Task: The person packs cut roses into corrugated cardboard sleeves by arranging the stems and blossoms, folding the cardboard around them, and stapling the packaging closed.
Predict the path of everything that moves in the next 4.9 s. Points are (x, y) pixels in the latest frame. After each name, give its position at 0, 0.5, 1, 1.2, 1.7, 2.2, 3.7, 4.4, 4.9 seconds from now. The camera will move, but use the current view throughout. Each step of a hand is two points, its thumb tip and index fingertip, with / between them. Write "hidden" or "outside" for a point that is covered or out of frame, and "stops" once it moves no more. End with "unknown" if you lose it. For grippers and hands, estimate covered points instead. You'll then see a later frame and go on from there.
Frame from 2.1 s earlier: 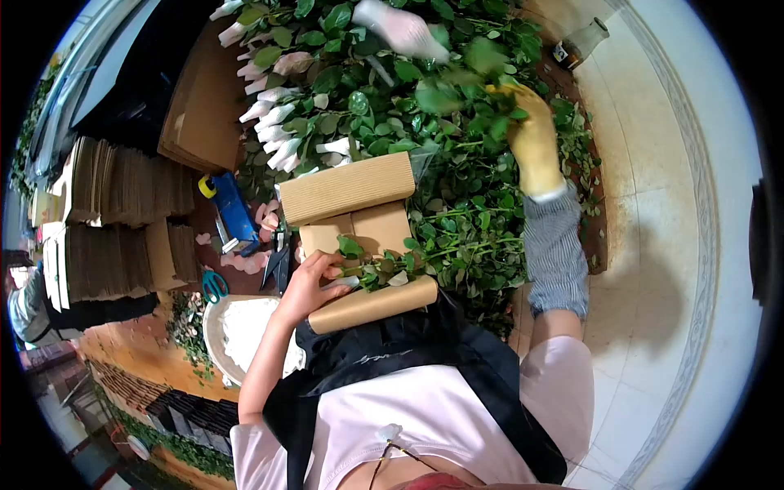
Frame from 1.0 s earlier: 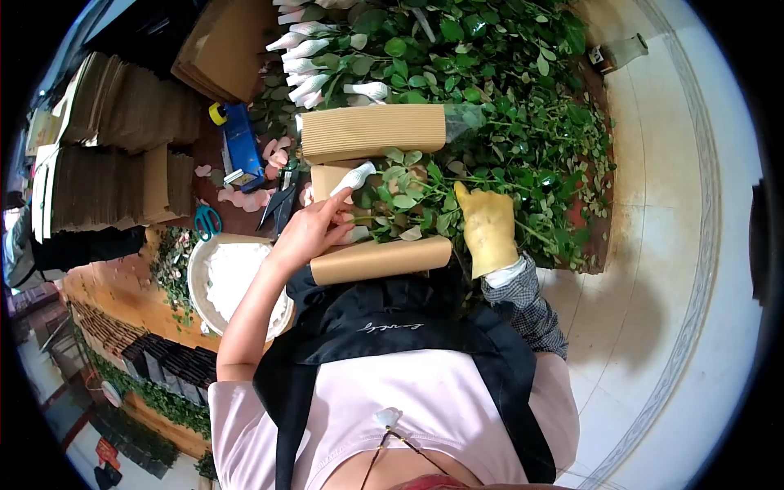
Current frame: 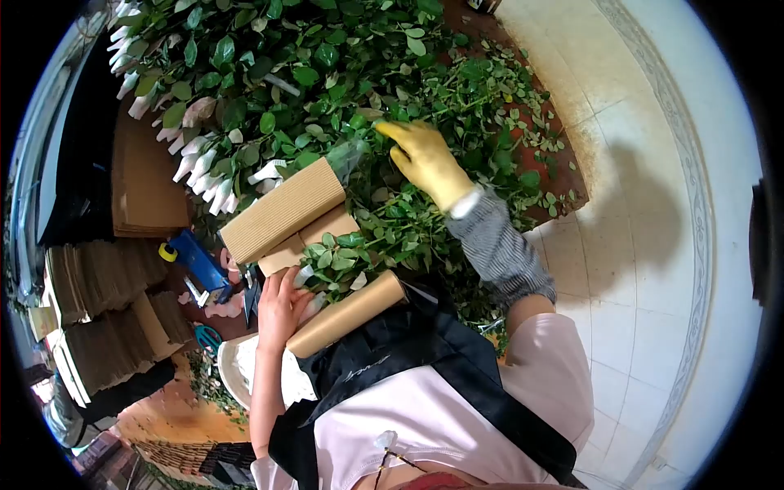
long-stemmed pink rose: (390, 233) (390, 233) (390, 233) (390, 233) (390, 233) (390, 233) (390, 233) (373, 240) (357, 245)
long-stemmed pink rose: (368, 132) (362, 48) (350, 70) stops
long-stemmed pink rose: hidden hidden (368, 101) (356, 133) (376, 217) stops
long-stemmed pink rose: hidden hidden hidden hidden hidden (388, 129) (343, 214) stops
white foam bud net: (314, 306) (314, 306) (314, 306) (314, 306) hidden hidden (308, 306) (231, 320) hidden
white foam bud net: (301, 276) (302, 276) (301, 276) (301, 276) hidden hidden (292, 280) (292, 280) (237, 315)
white foam bud net: hidden hidden (267, 150) (229, 176) (280, 266) (286, 265) (272, 274) stops
white foam bud net: (267, 171) (227, 105) (282, 92) stops
left hand: (307, 296)/(298, 273) (307, 296)/(295, 270) (307, 296)/(296, 270) (307, 296)/(293, 269) (306, 294)/(292, 271) (308, 294)/(295, 272) (298, 315)/(293, 315) (244, 304)/(250, 311) (221, 321)/(225, 321)
right hand: (391, 156)/(380, 134) (426, 36)/(410, 10) (401, 96)/(392, 90) (415, 112)/(396, 104) (403, 220)/(390, 212) (405, 131)/(396, 126) (325, 295)/(325, 289) (318, 269)/(323, 261) (308, 274)/(307, 265)

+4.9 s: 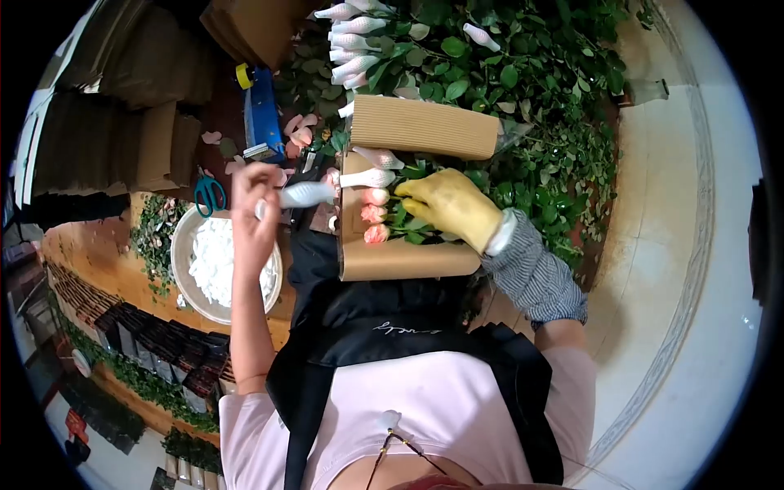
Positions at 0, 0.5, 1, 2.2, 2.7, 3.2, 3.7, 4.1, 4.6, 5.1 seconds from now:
corrugated cardboard sleeve: (414, 190) (414, 190) (414, 190) (414, 190) (414, 190) (414, 190) (414, 190) (414, 190) (427, 222) (407, 198)
white foam bud net: (368, 179) (318, 171) (359, 175) hidden hidden hidden hidden hidden hidden hidden
left hand: (275, 190)/(280, 192) (307, 171)/(307, 177) (362, 166)/(357, 167) (349, 209)/(352, 202) (342, 204)/(343, 198) (397, 240)/(387, 234) (410, 215)/(390, 203) (385, 214)/(383, 205) (370, 213)/(369, 206) (141, 234)/(179, 168)
right hand: (403, 203)/(406, 193) (407, 178)/(413, 177) (404, 170)/(414, 172) (381, 238)/(398, 220) (374, 236)/(389, 217) (396, 192)/(397, 177) (394, 172)/(391, 159) (419, 207)/(406, 178) (504, 333)/(479, 304) (407, 214)/(395, 162)

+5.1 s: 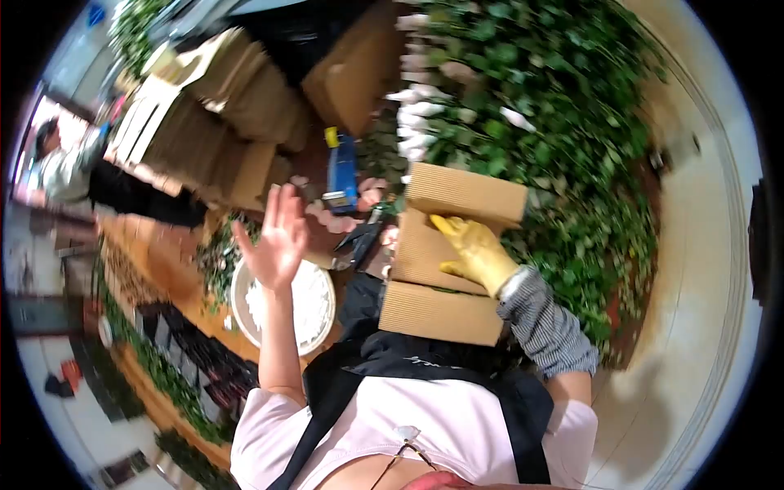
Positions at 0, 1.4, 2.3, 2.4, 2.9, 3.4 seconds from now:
corrugated cardboard sleeve: (451, 257) (437, 254) (447, 237) (451, 237) (451, 238) (451, 251)
small cardboard divider: hidden (421, 250) (433, 244) (435, 243) (433, 244) (436, 230)
long-stemmed pink rose: (573, 153) (573, 153) (575, 175) (592, 187) (569, 153) (507, 300)
white foam bud net: (517, 119) (517, 119) (491, 134) (499, 156) (475, 100) (402, 279)
left hand: (235, 221)/(277, 187) (414, 247)/(401, 242) (424, 302)/(428, 265) (428, 304)/(430, 264) (436, 301)/(435, 269) (422, 288)/(429, 276)
right hand: (446, 265)/(439, 220) (452, 256)/(455, 245) (606, 182)/(603, 176) (613, 195)/(613, 185) (594, 178)/(591, 167) (524, 311)/(523, 293)

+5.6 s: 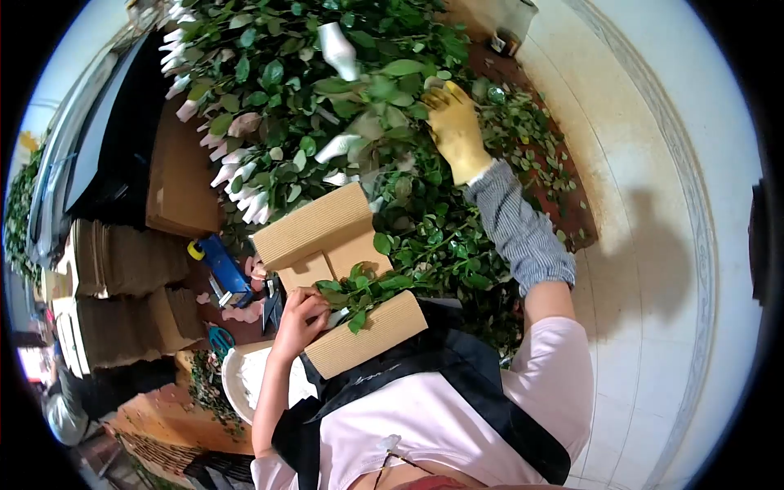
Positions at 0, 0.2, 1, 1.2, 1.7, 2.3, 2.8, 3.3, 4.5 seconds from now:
long-stemmed pink rose: (404, 96) (390, 138) (405, 264) (409, 272) (411, 267) (406, 266) (406, 266) (406, 266) hidden
long-stemmed pink rose: hidden hidden hidden hidden hidden (391, 167) (379, 105) hidden hidden
long-stemmed pink rose: hidden hidden hidden hidden hidden hidden (411, 169) (407, 156) (393, 250)
white foam bud net: (338, 51) (295, 140) hidden hidden hidden hidden hidden hidden hidden
left hand: (325, 316)/(325, 305) (324, 317)/(324, 305) (318, 308)/(315, 296) (314, 314)/(314, 301) (314, 314)/(310, 281) (312, 317)/(314, 285) (308, 316)/(312, 283) (307, 315)/(311, 284) (322, 311)/(312, 282)
right hand: (432, 113)/(425, 97) (422, 118)/(427, 108) (395, 255)/(392, 255) (404, 257)/(404, 246) (409, 267)/(406, 251) (409, 170)/(399, 175) (416, 96)/(419, 89) (457, 154)/(455, 154) (412, 246)/(405, 233)

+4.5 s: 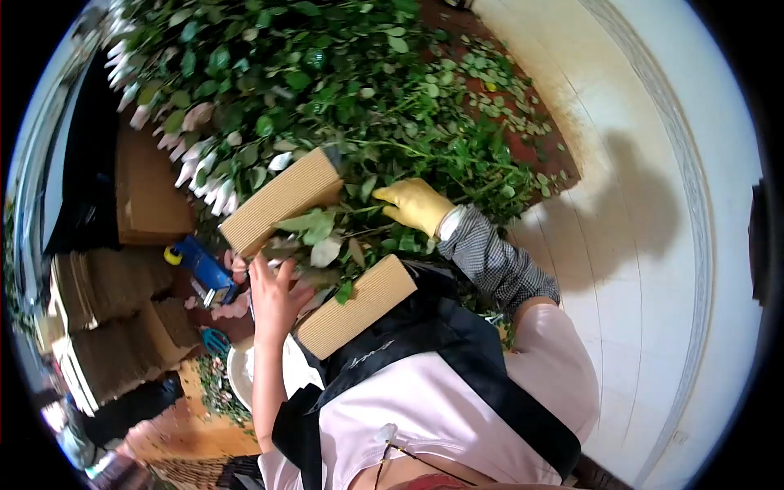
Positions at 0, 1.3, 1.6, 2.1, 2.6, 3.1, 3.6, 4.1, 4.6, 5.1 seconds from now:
long-stemmed pink rose: hidden hidden hidden hidden (318, 127) (318, 115) (370, 200) (375, 211) (357, 204) (357, 204)
white foam bud net: hidden hidden hidden hidden hidden (200, 213) (265, 252) stops
left hand: (306, 290)/(290, 262) (309, 296)/(294, 267) (310, 295)/(295, 268) (308, 296)/(293, 266) (308, 294)/(294, 266) (305, 294)/(292, 265) (309, 289)/(292, 265) (302, 286)/(289, 262) (293, 302)/(280, 281) (293, 306)/(292, 314)
right hand: (387, 207)/(378, 194) (367, 121)/(361, 98) (407, 158)/(396, 152) (329, 109)/(321, 107) (311, 123)/(309, 127) (310, 114)/(295, 120) (379, 195)/(371, 191) (384, 203)/(376, 192) (393, 206)/(383, 185) (329, 285)/(334, 279)

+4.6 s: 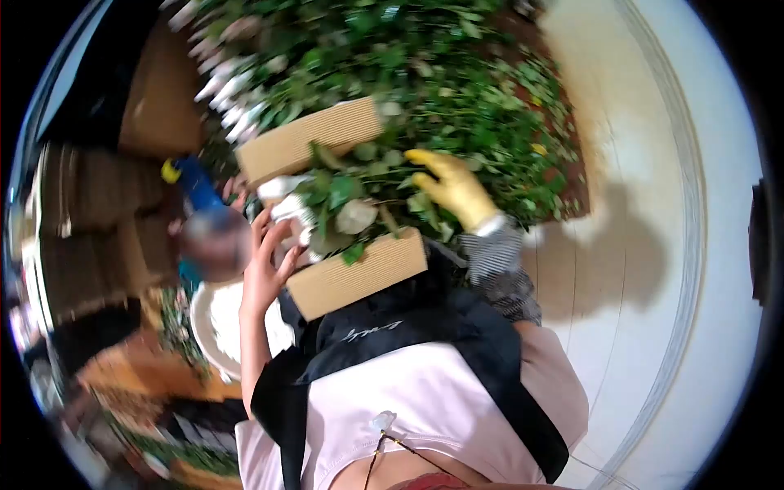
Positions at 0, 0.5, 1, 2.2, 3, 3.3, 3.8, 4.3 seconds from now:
long-stemmed pink rose: (386, 171) (386, 171) (386, 171) (383, 159) (384, 156) (372, 158) (352, 162) (352, 162)
white foam bud net: (282, 186) (282, 186) (282, 186) (290, 182) (287, 182) (216, 312) hidden hidden
left hand: (293, 251)/(286, 225) (293, 255)/(289, 263) (296, 236)/(282, 239) (284, 200)/(277, 206) (285, 200)/(277, 208) (214, 321)/(206, 324) (280, 242)/(280, 240) (282, 245)/(276, 235)
right hand: (423, 180)/(419, 157) (337, 242)/(343, 237) (332, 233)/(335, 225) (323, 186)/(328, 184) (325, 179)/(343, 177) (323, 182)/(337, 178) (323, 232)/(325, 220) (322, 252)/(326, 232)

